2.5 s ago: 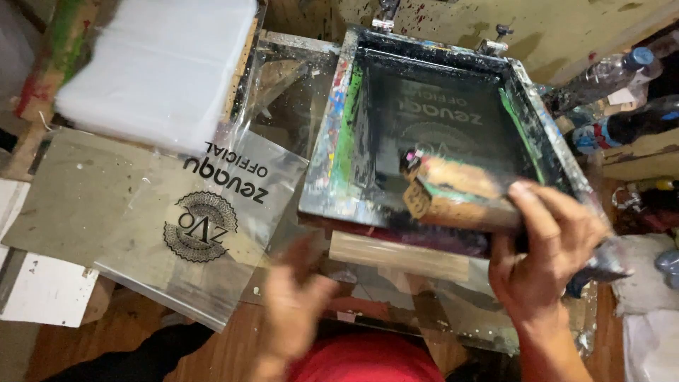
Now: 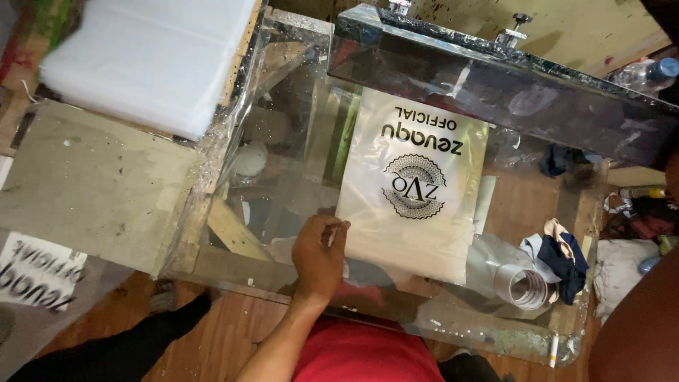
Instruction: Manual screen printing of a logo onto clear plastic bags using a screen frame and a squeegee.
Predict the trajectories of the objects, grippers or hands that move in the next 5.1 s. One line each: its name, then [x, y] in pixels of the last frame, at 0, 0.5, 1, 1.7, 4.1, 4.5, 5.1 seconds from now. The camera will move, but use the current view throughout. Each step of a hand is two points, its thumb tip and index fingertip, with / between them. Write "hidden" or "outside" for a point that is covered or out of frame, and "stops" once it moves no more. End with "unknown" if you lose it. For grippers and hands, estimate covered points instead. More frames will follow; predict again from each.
paint-stained screen printing frame: hidden hidden [464, 123] [422, 157] hidden [451, 125] [422, 165]
wooden squeegee: hidden hidden [586, 79] [427, 228] hidden [567, 138] [470, 99]
clear plastic bag: [412, 186] [358, 189] [178, 186] [185, 186] hidden hidden hidden
clear plastic bag: hidden hidden hidden hidden [349, 183] [198, 194] [202, 189]
left hand: [345, 225]/[340, 226] [254, 206]/[242, 196] [121, 234]/[46, 236] [351, 264]/[335, 276] [241, 216]/[219, 194] [109, 252]/[59, 252] [368, 282]/[348, 280]

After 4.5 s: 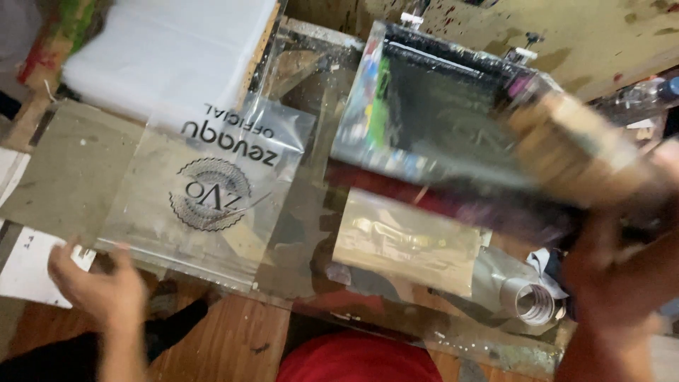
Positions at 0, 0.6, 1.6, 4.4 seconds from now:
paint-stained screen printing frame: [467, 133] [431, 173] [433, 166] hidden
wooden squeegee: [584, 149] [483, 109] [437, 237] hidden
left hand: [121, 246]/[74, 244] [374, 287]/[354, 285] [364, 271]/[350, 284] [173, 229]/[130, 209]
right hand: [623, 180]/[640, 147] [479, 122]/[476, 97] [425, 243]/[426, 214] unknown

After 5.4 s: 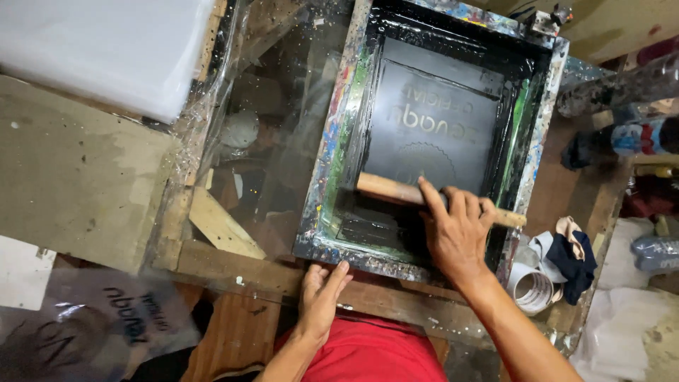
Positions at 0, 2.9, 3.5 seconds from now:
wooden squeegee: [440, 202] hidden [460, 235]
clear plastic bag: hidden [230, 193] [208, 239]
left hand: [343, 264]/[332, 275] [114, 240]/[71, 234] [352, 275]/[338, 284]

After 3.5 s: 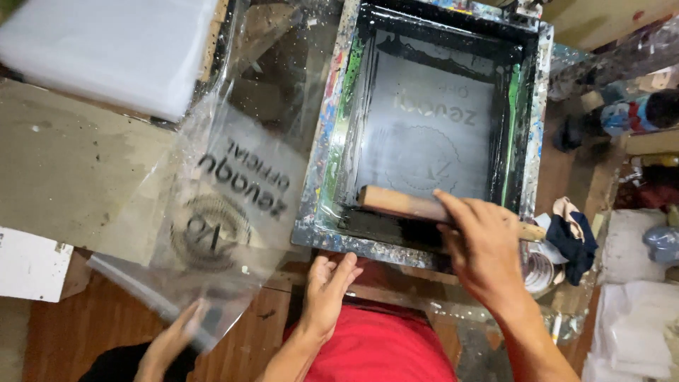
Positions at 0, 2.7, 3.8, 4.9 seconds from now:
paint-stained screen printing frame: [430, 133] [494, 68] [419, 145] [416, 146]
wooden squeegee: [451, 214] hidden [482, 21] [466, 5]
clear plastic bag: hidden [259, 197] [201, 201] hidden
small dark rag: [571, 133] [571, 133] [571, 133] [586, 125]
left hand: [350, 262]/[338, 271] [152, 206]/[123, 191] [356, 263]/[335, 270] [348, 272]/[335, 256]
right hand: [443, 231]/[440, 197] [670, 122]/outside [470, 41]/outside [575, 138]/[584, 122]

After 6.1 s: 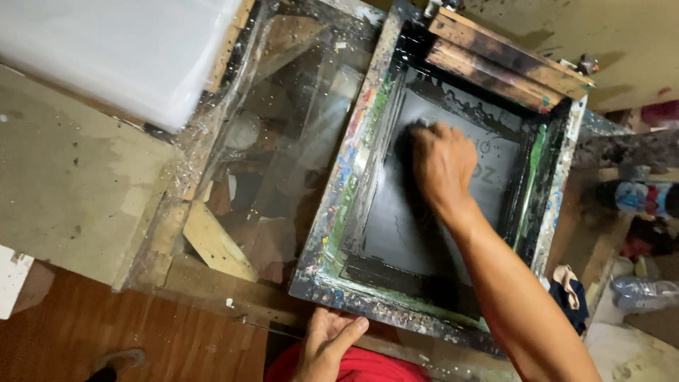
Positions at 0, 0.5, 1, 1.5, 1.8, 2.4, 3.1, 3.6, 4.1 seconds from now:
paint-stained screen printing frame: [443, 180] [440, 185] [444, 186] [437, 188] [433, 192] [442, 195] [432, 197] [441, 196] [443, 192]
wooden squeegee: [507, 62] [507, 62] [507, 62] [507, 62] [507, 62] [507, 62] [508, 56] [493, 85] [439, 287]
small dark rag: [418, 133] [408, 151] [410, 147] [625, 221] [584, 197] stops
navy and beige cloth bundle: [568, 297] [568, 297] [568, 297] [568, 297] [568, 297] [562, 304] hidden hidden [599, 365]
left hand: [360, 321]/[352, 302] [361, 324]/[352, 295] [360, 319]/[340, 322] [351, 313]/[340, 314] [347, 312]/[340, 302] [353, 315]/[332, 320] [353, 303]/[339, 311] [353, 308]/[346, 316] [349, 305]/[336, 313]
right hand: [412, 138]/[412, 134] [413, 146]/[412, 157] [412, 151]/[407, 154] [626, 217]/[633, 211] [626, 229]/[640, 219] [567, 305]/[577, 307] [495, 88]/[528, 36] [482, 106]/[491, 78] [429, 291]/[429, 273]

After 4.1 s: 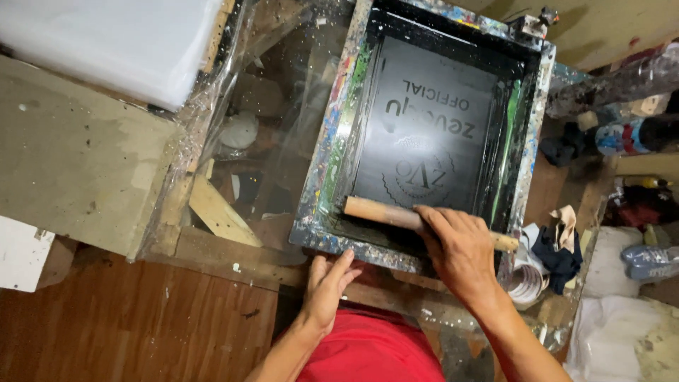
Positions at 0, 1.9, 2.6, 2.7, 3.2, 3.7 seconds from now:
paint-stained screen printing frame: [426, 138] hidden hidden hidden [490, 83] [438, 137]
wooden squeegee: [430, 224] hidden hidden hidden hidden [486, 205]
clear plastic bag: hidden [417, 171] [401, 165] [382, 167] [186, 179] [189, 191]
left hand: [348, 253]/[337, 263] [357, 207]/[333, 171] [308, 195]/[310, 195] [296, 195]/[294, 194] [58, 211]/[8, 204] [366, 267]/[362, 250]

